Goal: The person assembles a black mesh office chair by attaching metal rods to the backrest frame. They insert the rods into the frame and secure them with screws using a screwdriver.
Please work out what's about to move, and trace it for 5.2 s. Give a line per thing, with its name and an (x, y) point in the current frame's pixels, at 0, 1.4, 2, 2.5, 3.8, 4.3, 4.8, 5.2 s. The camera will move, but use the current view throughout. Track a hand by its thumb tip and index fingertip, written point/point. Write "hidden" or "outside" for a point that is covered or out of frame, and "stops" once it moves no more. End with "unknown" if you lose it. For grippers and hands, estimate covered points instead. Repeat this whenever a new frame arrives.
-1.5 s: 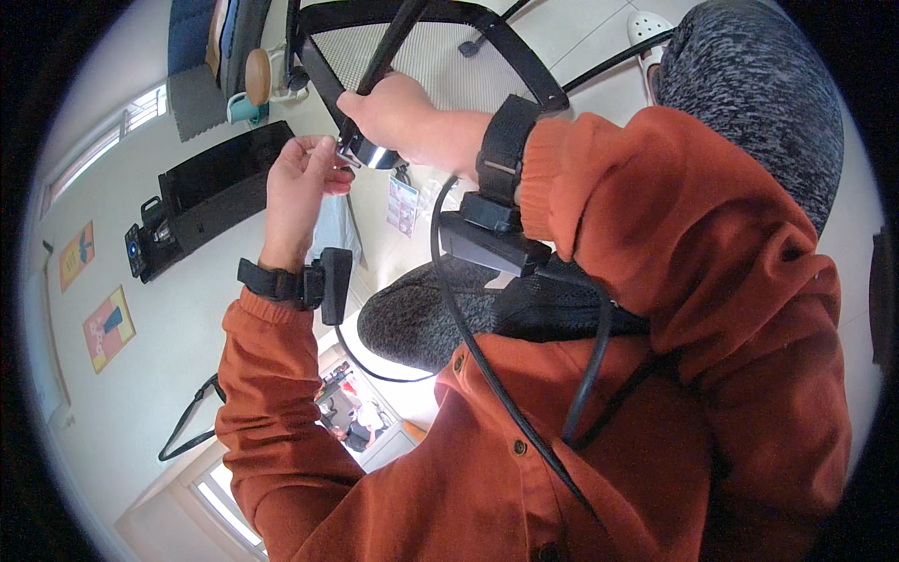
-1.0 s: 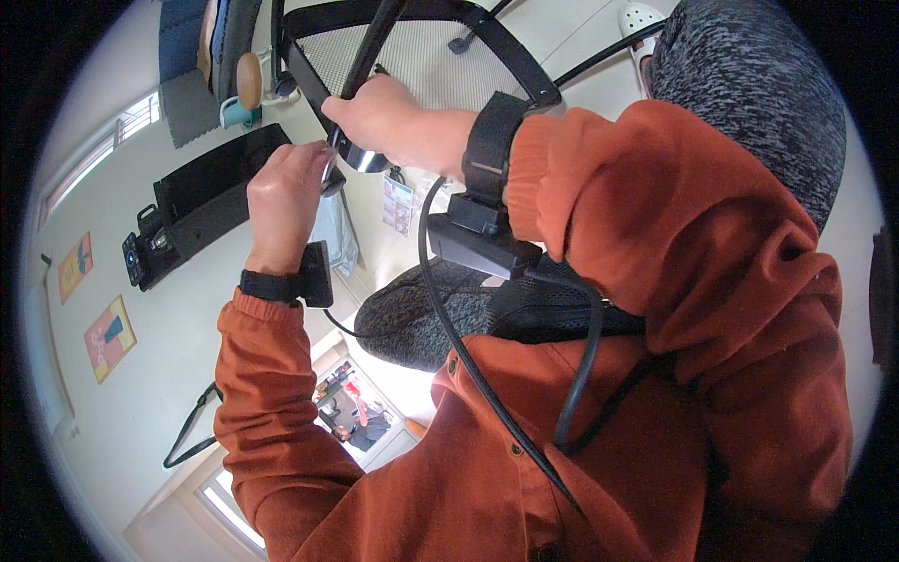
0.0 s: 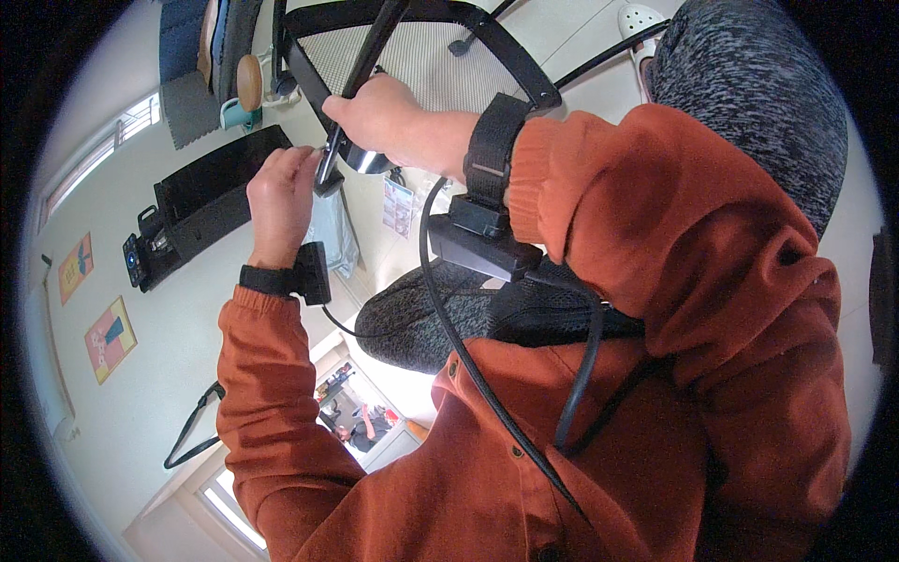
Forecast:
silver hex key: (317, 150) (312, 152) (331, 172) (330, 158) (308, 147) (312, 147) stops
left hand: (315, 160)/(312, 155) (313, 159)/(308, 141) (314, 151)/(333, 163) (322, 166)/(321, 158) (326, 167)/(293, 136) (338, 169)/(328, 162) (336, 168)/(328, 164) (337, 164)/(330, 155)
right hand: (331, 108)/(352, 125) (325, 110)/(347, 127) (324, 108)/(349, 127) (329, 111)/(352, 127) (329, 111)/(345, 126) (318, 113)/(352, 128) (322, 120)/(350, 125) (332, 133)/(351, 123)

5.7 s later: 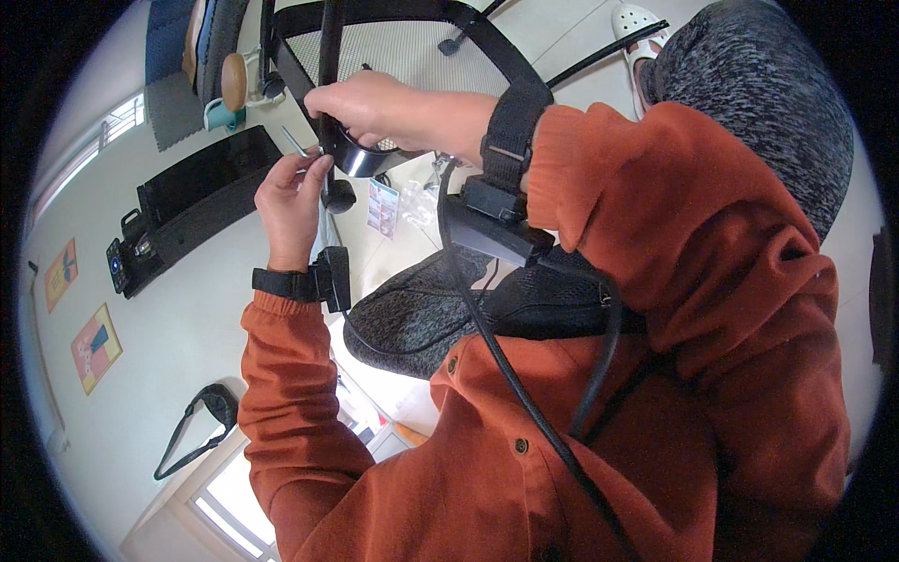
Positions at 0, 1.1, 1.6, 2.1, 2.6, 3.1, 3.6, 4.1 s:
curved black metal rod: (330, 56) (360, 59) stops
silver hex key: (298, 146) (310, 145) (313, 169) (312, 151) (306, 153) (299, 130) (310, 151) (311, 155)
left hand: (325, 161)/(319, 153) (298, 152)/(306, 124) (312, 159)/(310, 162) (304, 160)/(303, 154) (302, 145)/(307, 152) (303, 142)/(304, 132) (290, 153)/(303, 152) (318, 158)/(326, 171)
right hand: (308, 116)/(331, 131) (316, 130)/(333, 117) (319, 129)/(334, 111) (319, 130)/(336, 114) (319, 129)/(338, 112) (317, 128)/(335, 111) stops

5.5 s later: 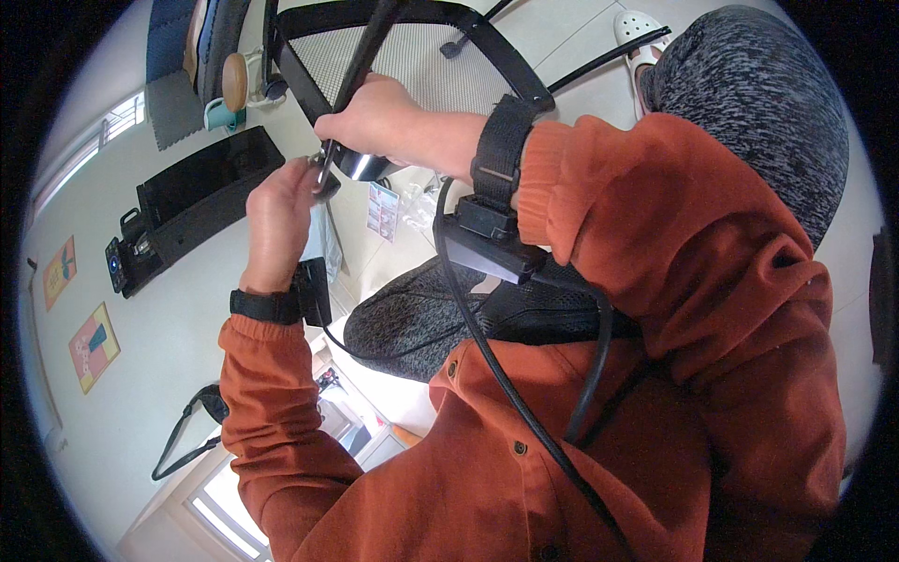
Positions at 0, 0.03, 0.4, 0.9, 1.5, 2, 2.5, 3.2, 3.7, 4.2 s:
silver hex key: (315, 162) (313, 162) (303, 158) (296, 137) (316, 141) (318, 169) (310, 165) (299, 155) (319, 146) (317, 166)
left hand: (310, 175)/(314, 172) (308, 174)/(311, 168) (304, 158)/(300, 139) (301, 139)/(306, 139) (311, 154)/(313, 141) (322, 176)/(322, 174) (314, 184)/(309, 181) (288, 159)/(290, 165) (309, 166)/(313, 147) (315, 176)/(318, 169)
right hand: (320, 129)/(337, 119) (318, 128)/(335, 121) (321, 131)/(340, 115) (321, 132)/(339, 118) (324, 100)/(340, 124) (329, 103)/(342, 124) (322, 107)/(337, 123) (320, 107)/(337, 123) (328, 106)/(341, 123) (328, 108)/(343, 125)

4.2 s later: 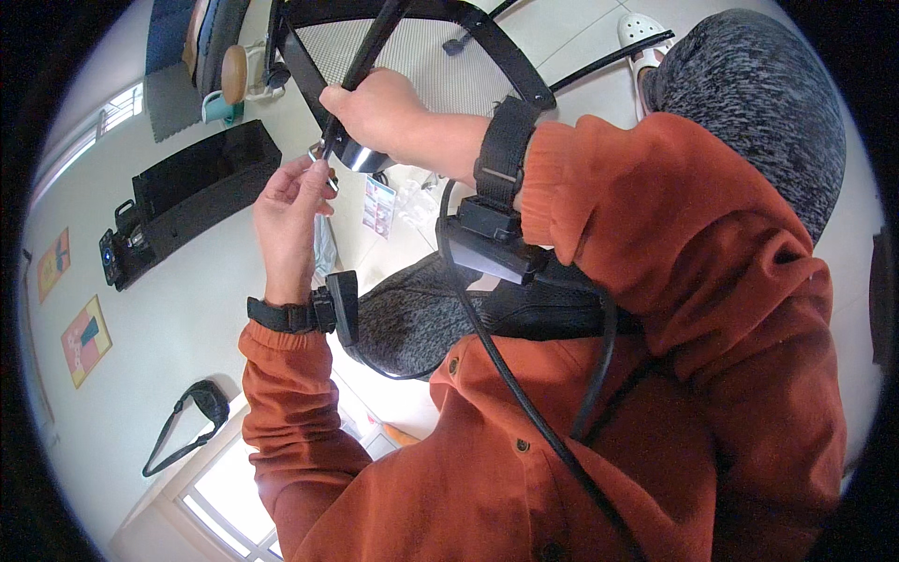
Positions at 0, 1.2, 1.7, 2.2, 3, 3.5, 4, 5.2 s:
black mesh chair frame: (414, 67) (403, 73) (375, 64) (365, 86) (404, 67) (398, 72) (399, 72) (392, 78)
curved black metal rod: (365, 56) (383, 47) (422, 11) outside outside outside outside outside
silver hex key: (317, 157) (303, 142) (306, 178) hidden hidden hidden hidden hidden
left hand: (315, 167)/(319, 160) (308, 143)/(313, 137) (314, 184)/(305, 162) (349, 153)/(345, 132) (355, 132)/(352, 132) (362, 128)/(354, 127) (359, 119)/(364, 119) (360, 122)/(365, 123)
right hand: (331, 98)/(345, 117) (329, 104)/(350, 122) (338, 100)/(361, 118) (370, 69)/(378, 88) (391, 31)/(396, 46) (383, 28)/(393, 41) (382, 23)/(394, 41) (375, 45)/(379, 58)

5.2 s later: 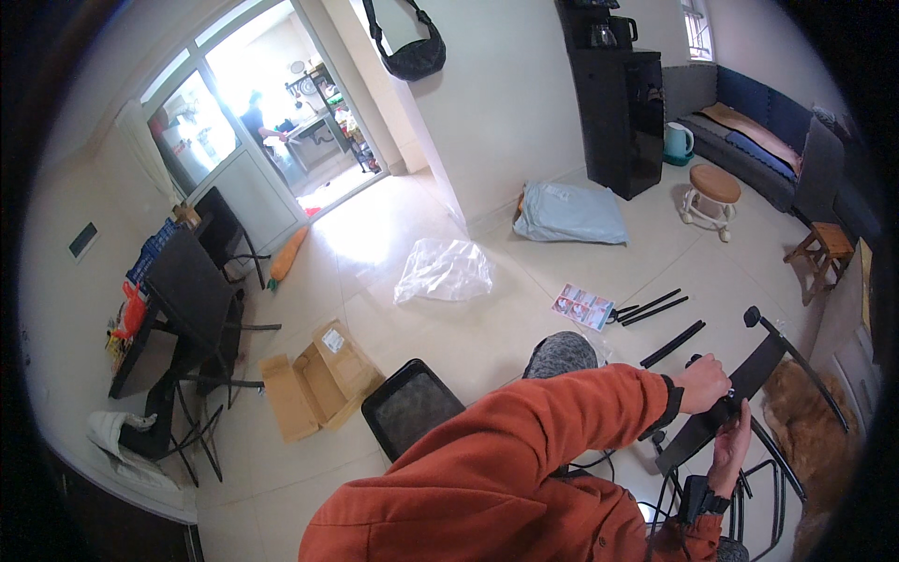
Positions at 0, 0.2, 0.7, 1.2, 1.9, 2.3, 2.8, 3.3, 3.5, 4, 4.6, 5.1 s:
black mesh chair frame: (723, 402) (723, 402) (723, 401) (723, 401) (723, 401) (737, 390) (746, 399) (745, 403) (748, 404) (747, 407) (735, 412) (731, 415)
curved black metal rod: (771, 450) (772, 449) (770, 455) (766, 455) (767, 454) (756, 446) (762, 457) (760, 455) (761, 453) (759, 452) (757, 430) (753, 411)
left hand: (717, 393)/(714, 393) (717, 394)/(712, 393) (717, 392)/(714, 392) (722, 399)/(715, 392) (723, 389)/(726, 390) (720, 374)/(731, 363) (730, 379)/(724, 370) (723, 382)/(732, 385) (720, 380)/(730, 383) (710, 379)/(723, 377) (709, 371)/(721, 370) (708, 370)/(719, 368)
right hand: (746, 402)/(736, 397) (748, 402)/(738, 400) (749, 403)/(741, 403) (746, 404)/(739, 405) (746, 406)/(737, 404) (736, 399)/(728, 406) (738, 394)/(731, 403) (733, 394)/(719, 396) (735, 392)/(720, 395) (726, 398)/(724, 395) (714, 389)/(716, 381) (712, 392)/(715, 377)

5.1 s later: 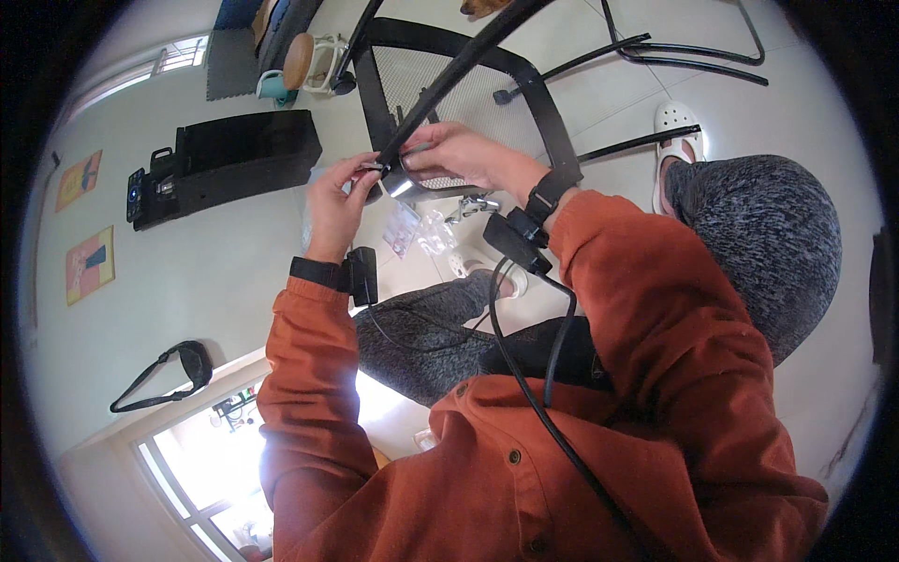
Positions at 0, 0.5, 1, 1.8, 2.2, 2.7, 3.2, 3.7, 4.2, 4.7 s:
curved black metal rod: (461, 65) (440, 70) (394, 65) (362, 51) (352, 45) (350, 38) (348, 38) (352, 45) (359, 50) (349, 40)
silver hex key: (369, 167) (362, 175) (354, 181) (349, 184) stops
small silver wrench: (416, 149) (410, 152) (398, 146) (392, 156) (393, 158) (390, 158) (386, 154) (384, 158) hidden hidden
left hand: (376, 176)/(376, 156) (369, 181)/(369, 161) (361, 188)/(359, 170) (354, 190)/(352, 172) stops
right hand: (407, 165)/(392, 156) (405, 164)/(392, 156) (394, 150)/(385, 155) (389, 152)/(392, 163) (395, 148)/(397, 159) (388, 154)/(394, 158) (380, 159)/(381, 169) (387, 156)/(382, 172) (376, 147)/(382, 179) (388, 182)/(373, 177)

